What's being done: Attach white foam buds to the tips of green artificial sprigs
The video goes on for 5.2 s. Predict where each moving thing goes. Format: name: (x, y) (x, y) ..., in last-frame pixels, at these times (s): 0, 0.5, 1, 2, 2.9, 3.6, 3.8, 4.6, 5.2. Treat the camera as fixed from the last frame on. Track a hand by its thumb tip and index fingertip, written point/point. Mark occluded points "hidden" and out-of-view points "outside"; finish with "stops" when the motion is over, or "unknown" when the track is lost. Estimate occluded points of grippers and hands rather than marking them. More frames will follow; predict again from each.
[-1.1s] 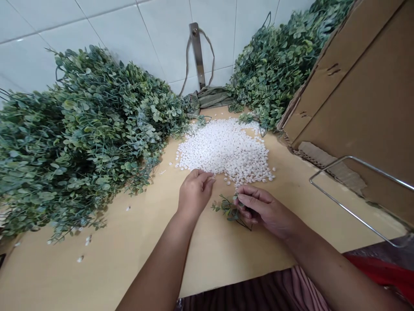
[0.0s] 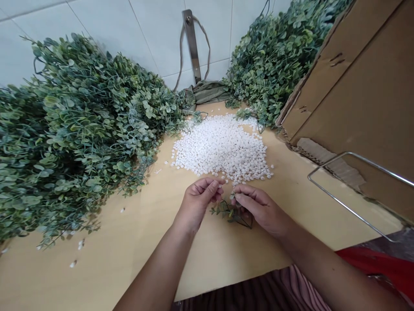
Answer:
green artificial sprig: (232, 211) (234, 205) (233, 206) (234, 207) (234, 208) (236, 208) (240, 209) (240, 208) (243, 213)
white foam bud: (219, 184) (232, 191) (231, 192) (232, 193) (233, 194) hidden hidden hidden hidden
left hand: (222, 182)/(223, 183) (237, 194)/(231, 191) (234, 192)/(231, 190) (237, 194)/(231, 191) (237, 196)/(231, 193) (239, 193)/(232, 192) (240, 199)/(233, 196) (224, 183)/(231, 179) (232, 185)/(234, 185)
right hand: (231, 196)/(233, 205) (235, 194)/(232, 201) (234, 196)/(230, 202) (240, 198)/(241, 206) (237, 199)/(238, 207) (235, 194)/(234, 189) (242, 210)/(242, 200) (248, 204)/(244, 206) (243, 207)/(239, 205)

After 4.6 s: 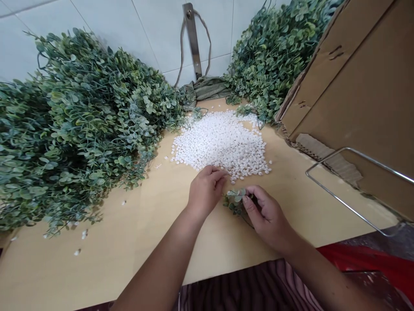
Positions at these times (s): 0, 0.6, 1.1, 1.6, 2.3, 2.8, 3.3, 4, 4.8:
green artificial sprig: (237, 201) (239, 206) (241, 206) (248, 204) (253, 202) stops
white foam bud: hidden (229, 179) (232, 185) (237, 192) (240, 191) stops
left hand: (222, 178)/(229, 174) (229, 179)/(231, 180) (234, 186)/(235, 180) (243, 193)/(239, 189) stops
right hand: (244, 197)/(240, 200) (239, 200)/(235, 199) (240, 199)/(236, 198) (245, 195)/(243, 199) (248, 192)/(247, 197) stops

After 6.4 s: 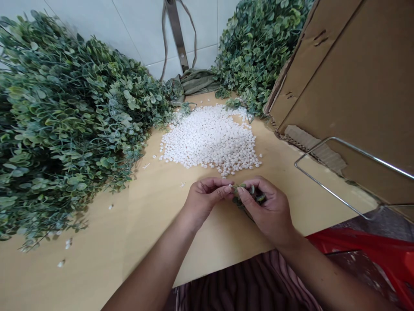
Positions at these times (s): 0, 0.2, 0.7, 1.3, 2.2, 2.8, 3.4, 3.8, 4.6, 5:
green artificial sprig: (245, 196) (244, 196) (244, 198) (242, 204) (242, 204) (241, 201) (249, 218) (246, 218) (236, 226) (252, 243)
left hand: (237, 188)/(232, 184) (238, 189)/(233, 184) (237, 187)/(232, 184) (240, 193)/(233, 192) (237, 190)/(233, 187) (227, 194)/(233, 188) (232, 195)/(226, 194) (241, 206)/(234, 205) (225, 187)/(227, 191) (206, 170)/(209, 165)
right hand: (241, 188)/(241, 192) (241, 189)/(242, 193) (237, 190)/(236, 192) (236, 193)/(233, 201) (235, 191)/(233, 197) (242, 195)/(238, 195) (272, 184)/(260, 192) (234, 188)/(234, 187) (230, 203)/(222, 205) (227, 199)/(227, 210)

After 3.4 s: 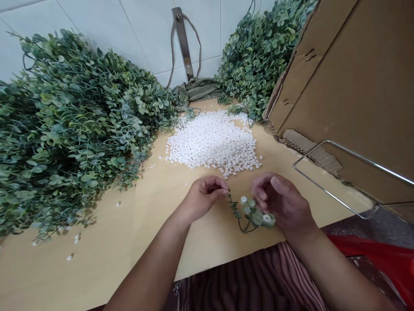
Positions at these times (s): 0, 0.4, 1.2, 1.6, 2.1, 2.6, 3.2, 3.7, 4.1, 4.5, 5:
green artificial sprig: (249, 213) (246, 213) (237, 220) (252, 236) (256, 238) (253, 239) (235, 230) stops
white foam bud: hidden hidden hidden hidden hidden hidden (210, 171) (225, 186) (226, 186) stops
left hand: (233, 192)/(228, 192) (242, 201)/(236, 201) (227, 184)/(229, 188) (209, 170)/(212, 165) (208, 168)/(211, 169) (223, 176)/(221, 172) (214, 171)/(215, 170) (229, 188)/(228, 183) (232, 191)/(228, 187) (234, 188)/(232, 187) (232, 186)/(226, 187)
right hand: (270, 180)/(259, 189) (236, 186)/(235, 185) (231, 198)/(224, 201) (229, 195)/(229, 207) (232, 193)/(231, 203) (230, 191)/(229, 201) (225, 192)/(226, 203) (231, 191)/(229, 202) (231, 192)/(226, 202) (233, 192)/(230, 202) (233, 192)/(231, 202)

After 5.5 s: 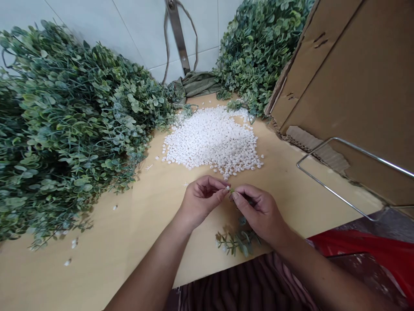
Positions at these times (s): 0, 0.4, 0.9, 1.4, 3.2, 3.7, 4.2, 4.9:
green artificial sprig: hidden hidden hidden hidden hidden (124, 174) (201, 185) (244, 200)
left hand: (233, 191)/(225, 191) (235, 192)/(231, 186) (235, 195)/(232, 191) (237, 195)/(232, 192) (176, 168)/(180, 164) (116, 175)/(121, 171) (195, 202)/(203, 188) (226, 226)/(241, 220)
right hand: (234, 194)/(232, 204) (232, 196)/(231, 205) (233, 197)/(235, 209) (233, 198)/(238, 211) unknown

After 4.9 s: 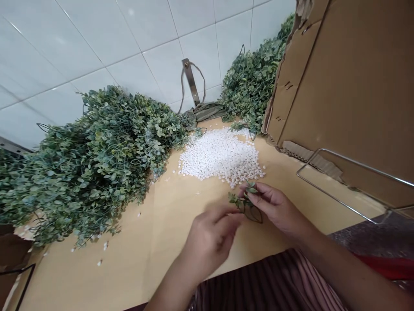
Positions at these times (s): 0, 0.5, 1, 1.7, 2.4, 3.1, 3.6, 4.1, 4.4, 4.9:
green artificial sprig: (246, 200) (242, 206) (242, 206) (241, 205) (242, 205) (243, 207) stops
white foam bud: hidden hidden (234, 183) (238, 186) (239, 188) (240, 191) (241, 192) (241, 193) hidden hidden
left hand: (232, 223)/(245, 218) (222, 182)/(226, 181) (236, 183)/(234, 183) (240, 187)/(239, 186) (242, 188)/(240, 187) (245, 192)/(241, 191) (248, 194)/(242, 193) (249, 196)/(242, 194) (247, 195)/(241, 194) (239, 202)/(240, 201)
right hand: (244, 194)/(239, 194) (240, 185)/(239, 196) (240, 189)/(245, 201) (243, 192)/(243, 200) (245, 193)/(245, 200) (245, 194)/(246, 204) (245, 195)/(246, 204) (244, 195)/(245, 204) (243, 196)/(245, 204) (243, 190)/(245, 198)

